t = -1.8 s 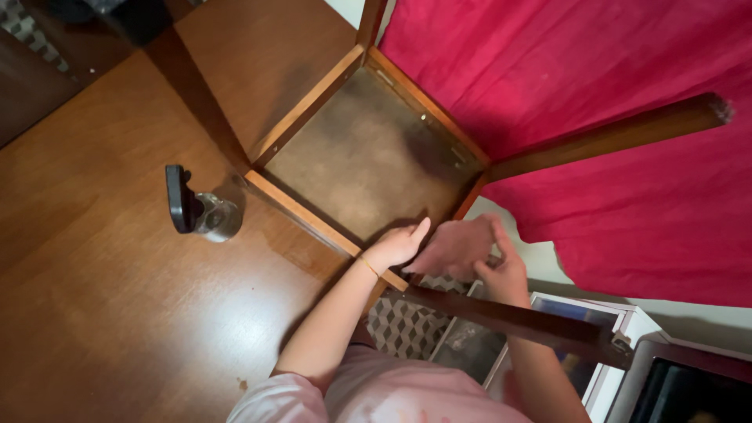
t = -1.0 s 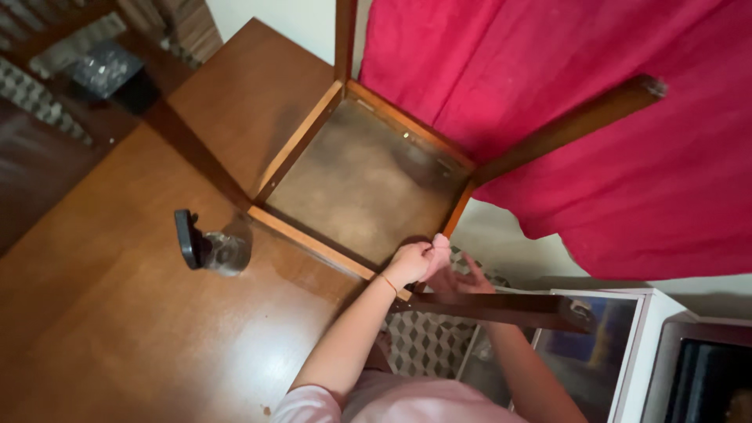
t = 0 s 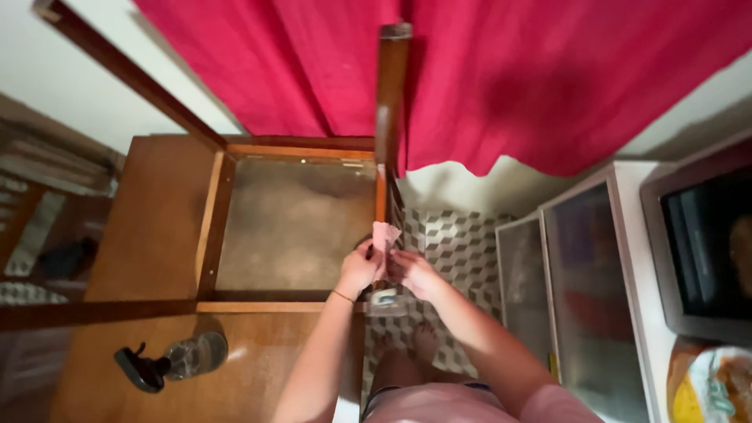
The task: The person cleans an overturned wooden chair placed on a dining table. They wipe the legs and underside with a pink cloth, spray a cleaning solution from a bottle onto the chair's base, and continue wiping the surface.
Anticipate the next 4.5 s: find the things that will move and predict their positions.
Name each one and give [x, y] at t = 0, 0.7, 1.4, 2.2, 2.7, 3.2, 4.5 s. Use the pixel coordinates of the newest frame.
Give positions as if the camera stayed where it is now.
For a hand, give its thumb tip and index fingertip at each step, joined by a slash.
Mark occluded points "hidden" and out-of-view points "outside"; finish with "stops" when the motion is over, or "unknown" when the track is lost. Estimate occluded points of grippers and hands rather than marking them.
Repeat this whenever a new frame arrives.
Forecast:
pink cloth: [384, 244] [380, 256] [380, 270] [387, 267] [391, 265] [393, 255] [377, 189]
left hand: [380, 251]/[375, 241] [366, 261]/[371, 252] [363, 274]/[367, 268] [379, 283]/[368, 251] [380, 276]/[374, 246] [383, 264]/[373, 234] [375, 188]/[370, 172]
right hand: [395, 254]/[388, 251] [387, 254]/[377, 250] [394, 274]/[388, 269] [405, 270]/[399, 251] [407, 285]/[402, 245] [411, 266]/[404, 235] [389, 181]/[386, 178]

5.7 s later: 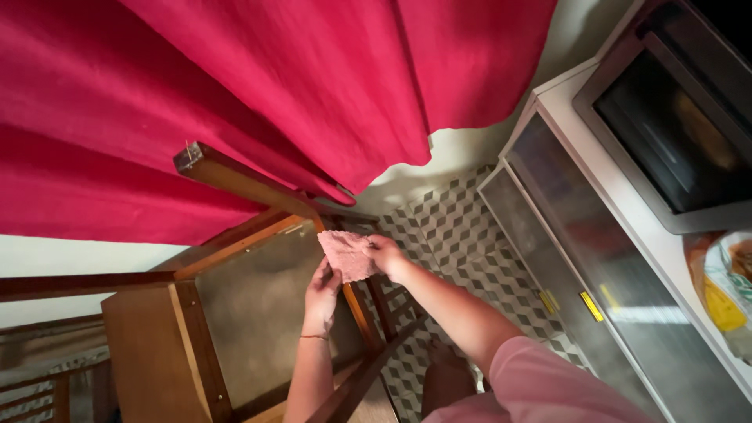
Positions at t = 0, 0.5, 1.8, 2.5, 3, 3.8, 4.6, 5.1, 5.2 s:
pink cloth: [349, 254] [365, 290] [371, 329] [296, 307] [262, 314] [284, 326] [290, 320] [293, 328] [294, 329]
left hand: [338, 271]/[331, 255] [345, 303]/[345, 293] [366, 353]/[363, 330] [296, 330]/[295, 314] [226, 310]/[226, 304] [310, 366]/[309, 363] [318, 321]/[302, 303] [280, 358]/[262, 348] [262, 377]/[246, 369]
right hand: [361, 248]/[358, 243] [378, 283]/[374, 276] [381, 306]/[378, 302] [281, 296]/[273, 296] [238, 295]/[235, 296] [340, 331]/[334, 337] [316, 292]/[301, 287] [316, 328]/[293, 332] [312, 332]/[293, 337]

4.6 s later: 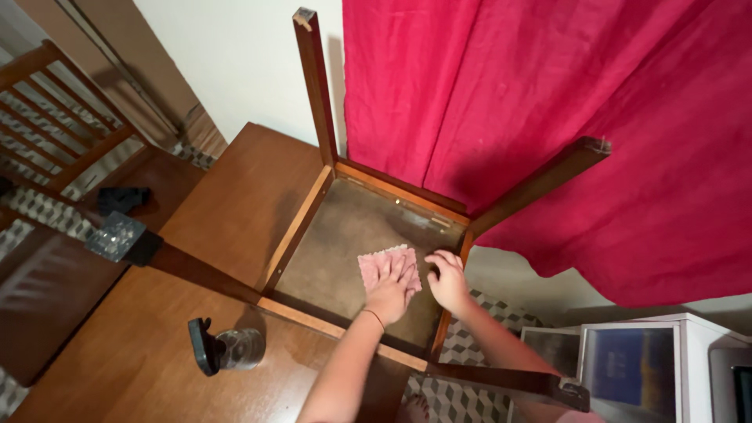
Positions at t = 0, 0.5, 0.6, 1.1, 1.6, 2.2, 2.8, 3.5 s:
pink cloth: [389, 269] [386, 276] [386, 278] [383, 281] [377, 267] [424, 235] [396, 286] [366, 309]
left hand: [411, 292]/[410, 267] [362, 288]/[353, 267] [345, 288]/[336, 270] [345, 288]/[332, 274] [343, 287]/[332, 277] stops
right hand: [432, 272]/[427, 258] [403, 294]/[384, 279] [397, 294]/[378, 283] [386, 315]/[366, 309] [389, 282]/[371, 273] [429, 246]/[428, 229] [397, 293]/[393, 285] [375, 316]/[356, 306]

